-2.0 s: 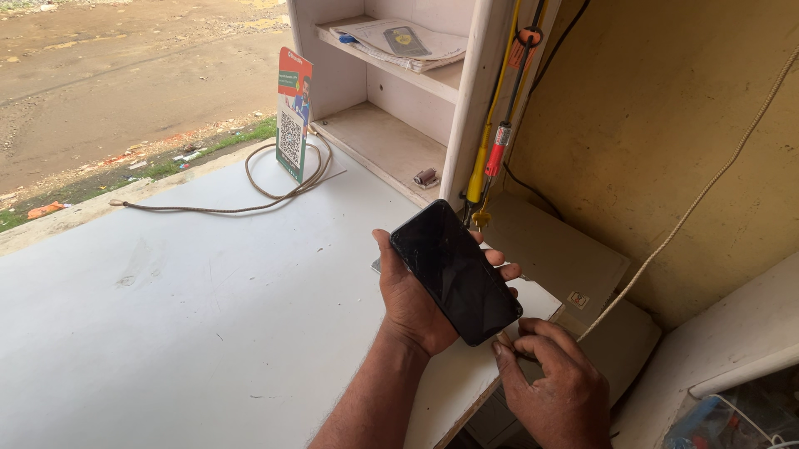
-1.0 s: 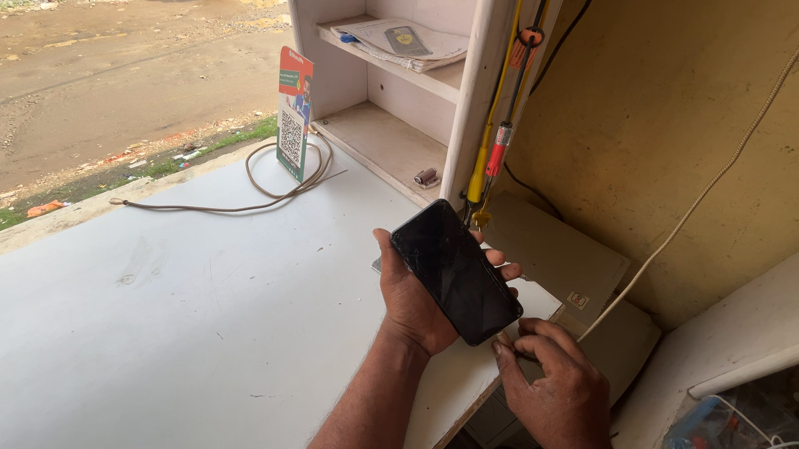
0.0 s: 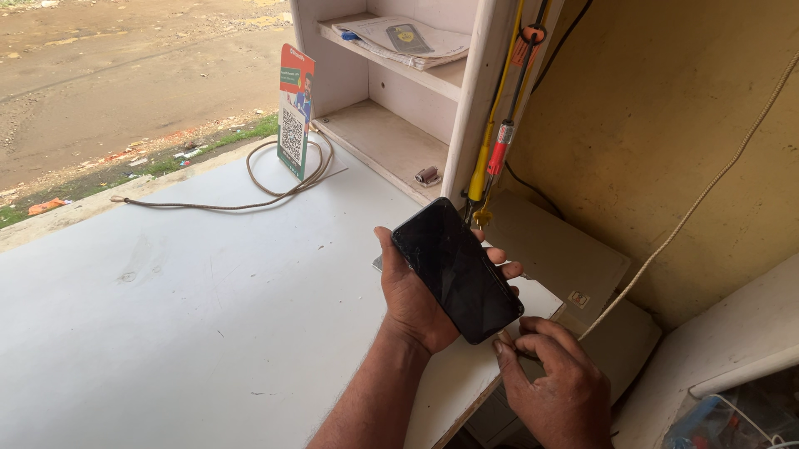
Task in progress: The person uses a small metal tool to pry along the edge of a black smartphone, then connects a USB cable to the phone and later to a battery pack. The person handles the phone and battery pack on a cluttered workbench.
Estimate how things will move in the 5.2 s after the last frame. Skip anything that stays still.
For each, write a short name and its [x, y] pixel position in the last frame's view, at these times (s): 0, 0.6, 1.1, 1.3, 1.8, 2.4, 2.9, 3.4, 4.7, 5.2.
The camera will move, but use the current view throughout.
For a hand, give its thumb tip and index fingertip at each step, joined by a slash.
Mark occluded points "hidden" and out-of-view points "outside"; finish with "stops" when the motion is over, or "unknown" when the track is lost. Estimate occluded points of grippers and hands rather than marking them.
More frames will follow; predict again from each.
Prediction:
beige USB charging cable: [687, 215] [683, 215] [681, 216] [681, 214] [676, 214] [675, 213] [675, 212] [677, 211] [670, 216] [674, 211]

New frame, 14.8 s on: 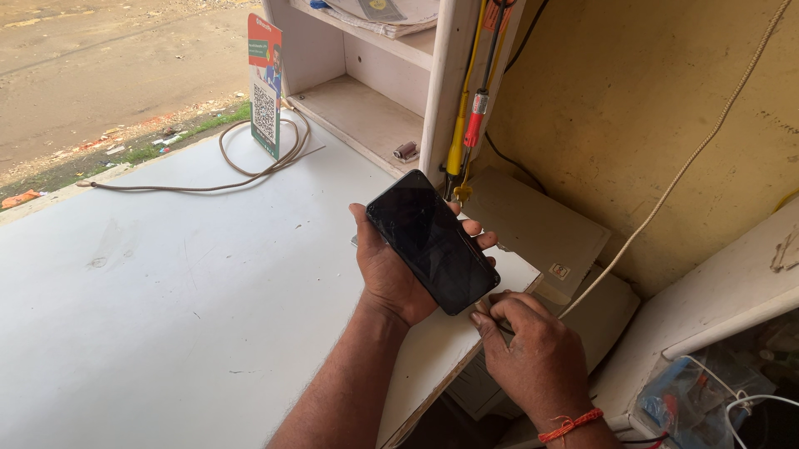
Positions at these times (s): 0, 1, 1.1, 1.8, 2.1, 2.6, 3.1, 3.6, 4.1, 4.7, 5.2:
right hand: [477, 317]/[494, 323] [477, 316]/[494, 322] [478, 317]/[494, 323] [479, 315]/[495, 321] [479, 315]/[495, 321] [478, 316]/[496, 323] [475, 315]/[496, 321] [479, 316]/[497, 321] [479, 313]/[496, 312] [480, 313]/[489, 301] [480, 313]/[494, 313]

